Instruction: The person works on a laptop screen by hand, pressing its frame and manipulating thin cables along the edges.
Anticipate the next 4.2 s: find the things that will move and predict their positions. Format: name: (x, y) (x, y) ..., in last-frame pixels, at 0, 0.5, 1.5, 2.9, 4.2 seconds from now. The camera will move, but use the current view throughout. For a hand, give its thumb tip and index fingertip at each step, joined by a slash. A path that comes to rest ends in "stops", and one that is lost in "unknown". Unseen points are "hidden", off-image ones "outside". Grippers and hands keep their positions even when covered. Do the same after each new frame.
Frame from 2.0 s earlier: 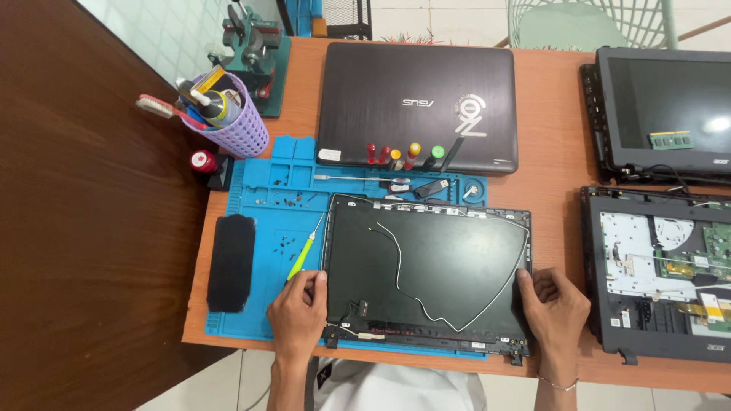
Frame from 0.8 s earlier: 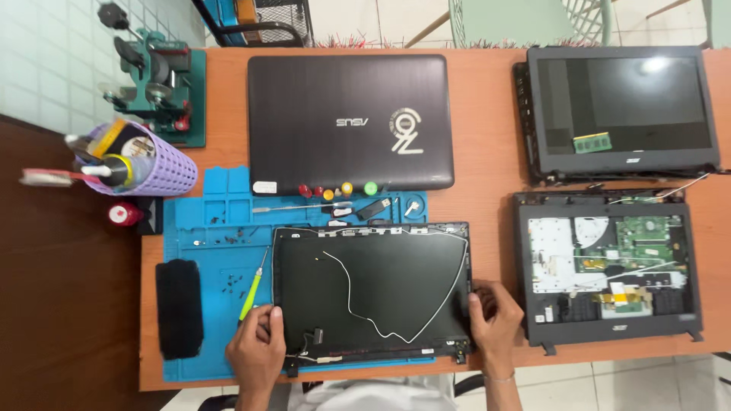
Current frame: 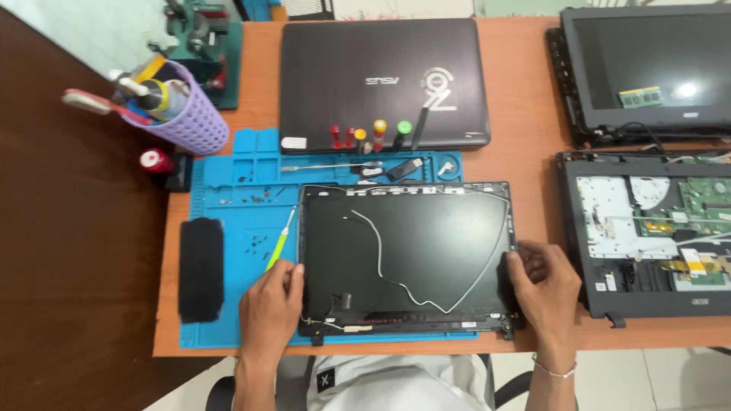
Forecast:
left hand: (299, 268)/(291, 277) (302, 277)/(298, 281) (341, 201)/(343, 186) (356, 191)/(350, 188) (334, 182)/(332, 178)
right hand: (511, 255)/(521, 244) (397, 264)/(404, 239) (388, 202)/(381, 189) (388, 203)/(372, 189) (382, 205)/(362, 187)

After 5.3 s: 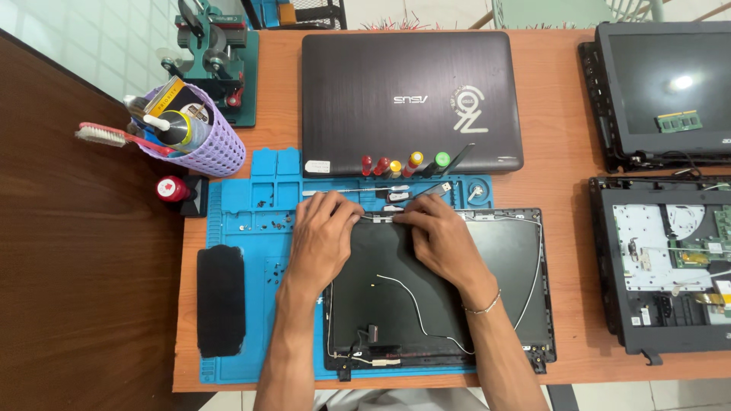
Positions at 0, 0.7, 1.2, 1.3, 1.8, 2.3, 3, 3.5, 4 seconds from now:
left hand: (356, 215)/(359, 213) (359, 223)/(362, 217) (356, 223)/(362, 215) (358, 220)/(360, 211) (355, 215)/(352, 212) (353, 223)/(354, 218) (341, 221)/(349, 214) (347, 215)/(352, 208) (344, 214)/(346, 208)
right hand: (418, 228)/(397, 218) (413, 241)/(388, 223) (411, 241)/(378, 220) (410, 241)/(377, 220) (411, 242)/(379, 223) (405, 246)/(373, 219) stops

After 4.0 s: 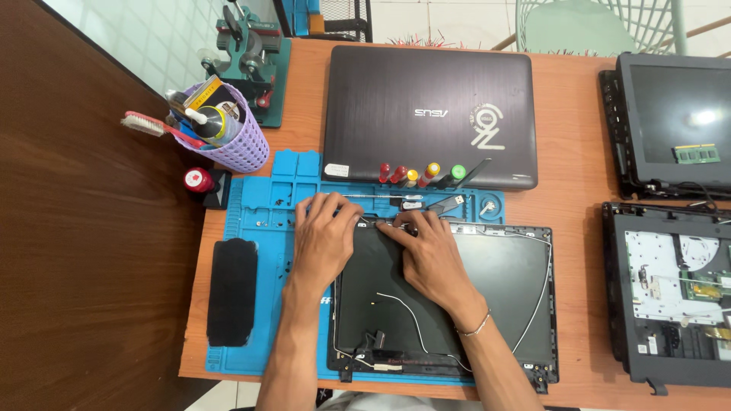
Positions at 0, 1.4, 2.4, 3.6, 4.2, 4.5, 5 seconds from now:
left hand: (357, 216)/(360, 211) (349, 222)/(350, 216) (335, 218)/(335, 213) (336, 218)/(338, 213) (332, 225)/(342, 223) (329, 233)/(344, 223) (328, 246)/(339, 230)
right hand: (411, 251)/(381, 225) (399, 246)/(366, 222) (388, 248)/(363, 221) (379, 250)/(357, 219) stops

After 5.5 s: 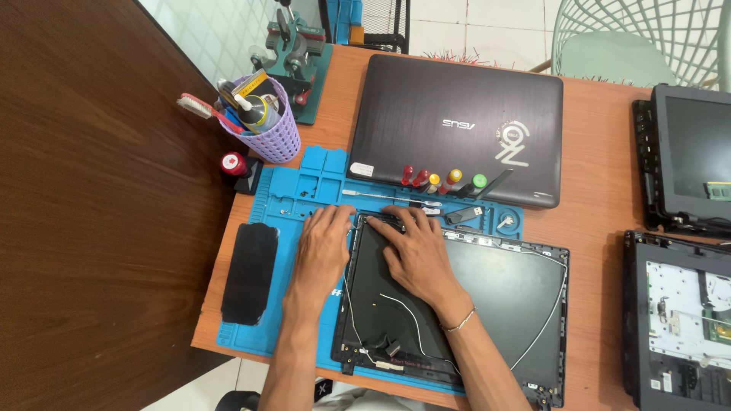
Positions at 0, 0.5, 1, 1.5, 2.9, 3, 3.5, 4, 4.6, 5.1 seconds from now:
left hand: (347, 223)/(353, 213) (347, 234)/(351, 222) (340, 251)/(348, 239) (341, 259)/(354, 241) (350, 256)/(357, 248) (347, 257)/(356, 248) (341, 263)/(355, 247) (353, 246)/(355, 238) (350, 252)/(354, 246) (350, 258)/(352, 252)
right hand: (389, 249)/(372, 219) (389, 250)/(372, 220) (389, 251)/(371, 221) (390, 253)/(365, 229) (391, 255)/(363, 234) (391, 255)/(363, 234) (391, 255)/(364, 234) (392, 254)/(365, 233) (390, 257)/(362, 236) (394, 261)/(361, 241)

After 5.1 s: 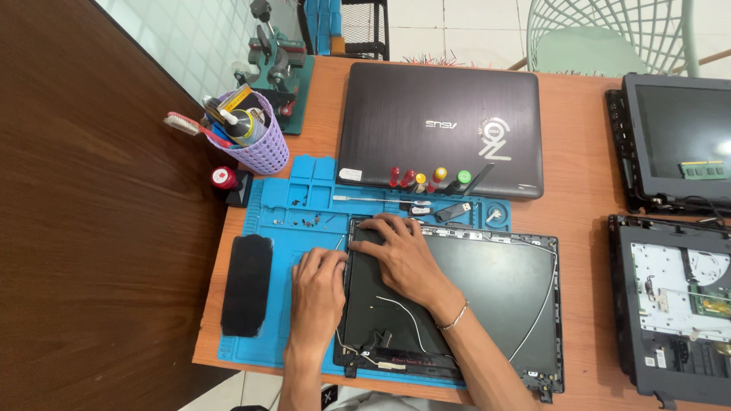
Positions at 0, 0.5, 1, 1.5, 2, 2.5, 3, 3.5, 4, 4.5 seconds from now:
right hand: (386, 263)/(352, 246) (383, 259)/(352, 245) (385, 255)/(361, 226) (382, 254)/(361, 221) (380, 253)/(360, 220) (379, 255)/(353, 239) (381, 252)/(364, 219) (379, 252)/(359, 219) (381, 257)/(353, 246) (386, 265)/(354, 251)

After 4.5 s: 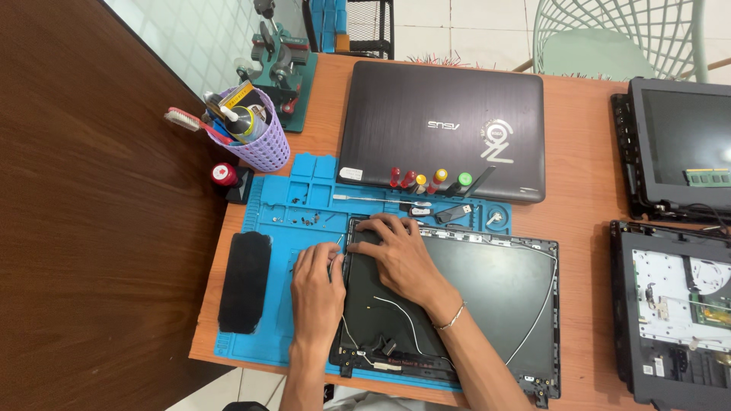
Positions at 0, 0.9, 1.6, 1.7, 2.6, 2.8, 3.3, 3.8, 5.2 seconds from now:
left hand: (340, 257)/(337, 251) (343, 264)/(337, 256) (342, 274)/(344, 265) (342, 273)/(344, 264) (334, 289)/(339, 272) (335, 293)/(341, 272) (338, 297)/(342, 281) (338, 285)/(337, 275) (340, 290)/(338, 285)
right hand: (383, 264)/(351, 249) (380, 251)/(359, 217) (379, 252)/(358, 218) (379, 251)/(359, 219) (368, 264)/(356, 253) (361, 269)/(352, 260) (365, 270)/(353, 265) (368, 275)/(349, 268) (367, 276)/(350, 268)

